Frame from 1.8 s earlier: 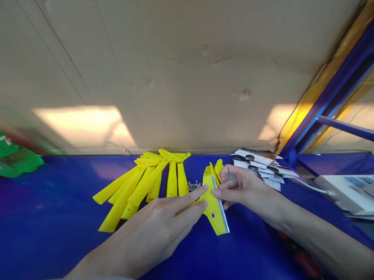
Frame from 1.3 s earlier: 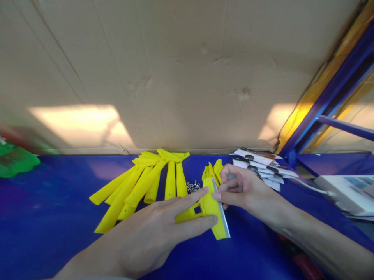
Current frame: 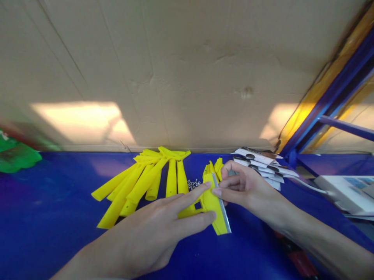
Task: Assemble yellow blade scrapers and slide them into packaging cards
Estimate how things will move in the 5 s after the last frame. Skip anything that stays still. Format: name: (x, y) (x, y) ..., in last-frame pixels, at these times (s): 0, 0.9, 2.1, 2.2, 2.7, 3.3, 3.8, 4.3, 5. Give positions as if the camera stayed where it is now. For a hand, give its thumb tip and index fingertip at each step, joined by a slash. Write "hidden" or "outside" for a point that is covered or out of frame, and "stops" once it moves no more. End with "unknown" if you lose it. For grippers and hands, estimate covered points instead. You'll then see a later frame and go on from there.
yellow blade scraper: (185, 211) (157, 211) (164, 224) (164, 220) (156, 209) (161, 218) (163, 217) (163, 218) (173, 231)
small silver screw: hidden hidden hidden hidden (194, 169) (200, 176) (202, 176) (203, 179) hidden
left hand: (170, 223)/(210, 219) (178, 179)/(181, 162) (186, 194)/(190, 179) (185, 191)/(188, 176) (175, 177)/(174, 163) (182, 184)/(182, 169) (185, 184)/(185, 170) (186, 185)/(184, 173) (200, 201)/(198, 184)
right hand: (208, 193)/(222, 179) (208, 205)/(204, 214) (209, 188)/(212, 171) (209, 184)/(211, 171) (208, 201)/(199, 200) (218, 208)/(215, 215) (220, 205)/(215, 208) (227, 208)/(224, 217) (211, 188)/(211, 190)

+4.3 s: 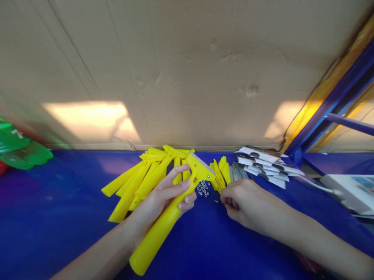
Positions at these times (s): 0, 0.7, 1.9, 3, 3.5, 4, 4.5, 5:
yellow blade scraper: (172, 213) (181, 225) (184, 229) (178, 218) (173, 213) (173, 212) (179, 217) (179, 217)
red and black screwdriver: (296, 239) (296, 239) (296, 239) hidden (282, 180) (278, 184) (274, 191) (265, 177)
small silver screw: (209, 177) hidden (227, 200) (219, 183) (210, 174) (209, 175) (209, 180) (205, 176)
small silver screw: hidden (217, 180) hidden (204, 172) (196, 165) (194, 164) (201, 171) (196, 170)
left hand: (192, 182)/(191, 170) (207, 197)/(204, 181) (208, 204)/(210, 187) (200, 187)/(199, 175) (194, 183)/(191, 169) (191, 181)/(189, 169) (199, 185)/(193, 175) (197, 186)/(191, 175)
right hand: (232, 205)/(229, 214) (217, 185)/(218, 186) (212, 189)/(215, 175) unknown

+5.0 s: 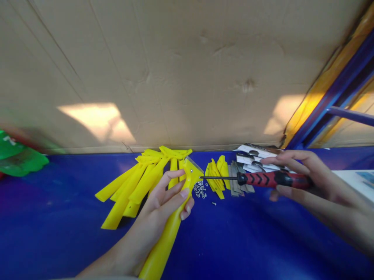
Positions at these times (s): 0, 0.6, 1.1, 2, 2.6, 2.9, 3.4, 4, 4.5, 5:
yellow blade scraper: (172, 222) (174, 224) (176, 229) (173, 236) (174, 233) (178, 235) (171, 236) stops
red and black screwdriver: (260, 180) (263, 185) (276, 192) (285, 202) (280, 195) (282, 196) (282, 204) (283, 199) (276, 203) (280, 200)
small silver screw: (200, 177) (201, 178) (205, 178) (202, 182) (202, 182) (206, 183) (202, 183) stops
small silver screw: (191, 171) (193, 171) (198, 169) (193, 174) (194, 174) (198, 175) (192, 174) (192, 174) (194, 176) (195, 176)
left hand: (192, 188)/(186, 177) (192, 188)/(186, 176) (197, 186)/(189, 173) (195, 192)/(184, 176) (196, 194)/(186, 178) (200, 195)/(188, 179) (197, 194)/(185, 177) (196, 195)/(185, 179) (196, 195)/(186, 178) (199, 197)/(186, 179)
right hand: (274, 178)/(270, 163) (275, 168)/(277, 174) (283, 163)/(280, 171) (280, 166)/(275, 168) (277, 175)/(275, 159) (283, 162)/(280, 171) (279, 172)/(271, 173) (274, 177)/(275, 173) (275, 171)/(274, 175) (276, 167)/(274, 177)

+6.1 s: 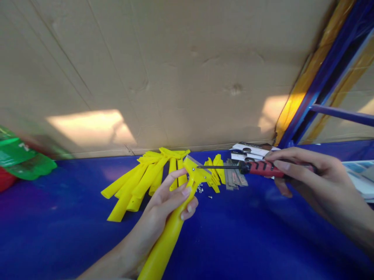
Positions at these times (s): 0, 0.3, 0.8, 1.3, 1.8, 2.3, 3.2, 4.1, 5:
yellow blade scraper: (174, 222) (172, 224) (171, 226) (172, 224) (174, 226) (175, 228) (178, 233) (176, 230) (172, 227)
red and black screwdriver: (260, 168) (258, 170) (259, 172) (255, 170) (257, 171) (253, 168) (259, 171) (252, 170) (250, 173)
right hand: (272, 161)/(266, 161) (271, 165)/(267, 163) (273, 167)/(270, 162) (262, 160)/(260, 167) (269, 182)/(269, 163) (272, 160)/(271, 157) (281, 152)/(274, 156) (284, 160)/(272, 149) (269, 175)/(264, 150)

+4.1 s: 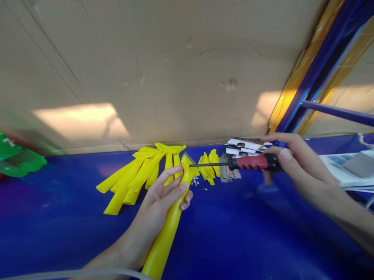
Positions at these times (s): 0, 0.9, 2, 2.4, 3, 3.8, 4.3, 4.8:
red and black screwdriver: (244, 163) (242, 165) (246, 164) (249, 163) (242, 164) (242, 167) (253, 171) (252, 171)
left hand: (192, 180)/(184, 169) (190, 179)/(180, 168) (194, 182)/(182, 163) (193, 183)/(182, 163) (189, 179)/(173, 159) (192, 180)/(175, 158) (198, 181)/(187, 162) (195, 178)/(183, 158)
right hand: (273, 152)/(263, 143) (259, 166)/(255, 143) (262, 159)/(257, 151) (263, 163)/(265, 144) (259, 158)/(253, 160) (255, 161)/(240, 159) (249, 182)/(241, 168) (247, 182)/(240, 167)

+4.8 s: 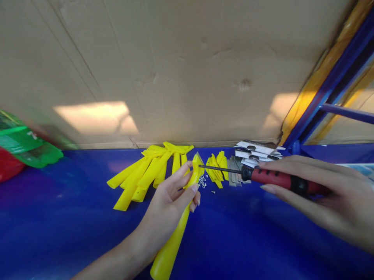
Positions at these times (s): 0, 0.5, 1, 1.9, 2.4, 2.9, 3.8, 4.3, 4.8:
yellow blade scraper: (181, 218) (181, 215) (176, 212) (191, 213) (185, 211) (180, 207) (181, 209) (185, 195) (188, 167)
red and black screwdriver: (268, 177) (262, 175) (274, 166) (264, 201) stops
black and white packaging card: hidden hidden (259, 146) (259, 146) (248, 145) (243, 147) (237, 169) (231, 176) (224, 190)
small silver screw: hidden hidden (213, 171) (218, 171) (214, 171) (217, 172) (217, 172) (203, 154) (167, 137)
small silver screw: (199, 166) (198, 163) (194, 162) (200, 166) (196, 164) (197, 164) (197, 164) (181, 156) (156, 155)
left hand: (205, 180)/(192, 158) (206, 178)/(191, 156) (204, 175)/(203, 169) (211, 176)/(209, 171) (204, 176)/(204, 169) (203, 179)/(206, 171) (205, 177)/(204, 179) (194, 165)/(191, 160) (174, 154)/(172, 140)
right hand: (261, 187)/(253, 171) (261, 175)/(255, 182) (269, 160)/(253, 153) unknown

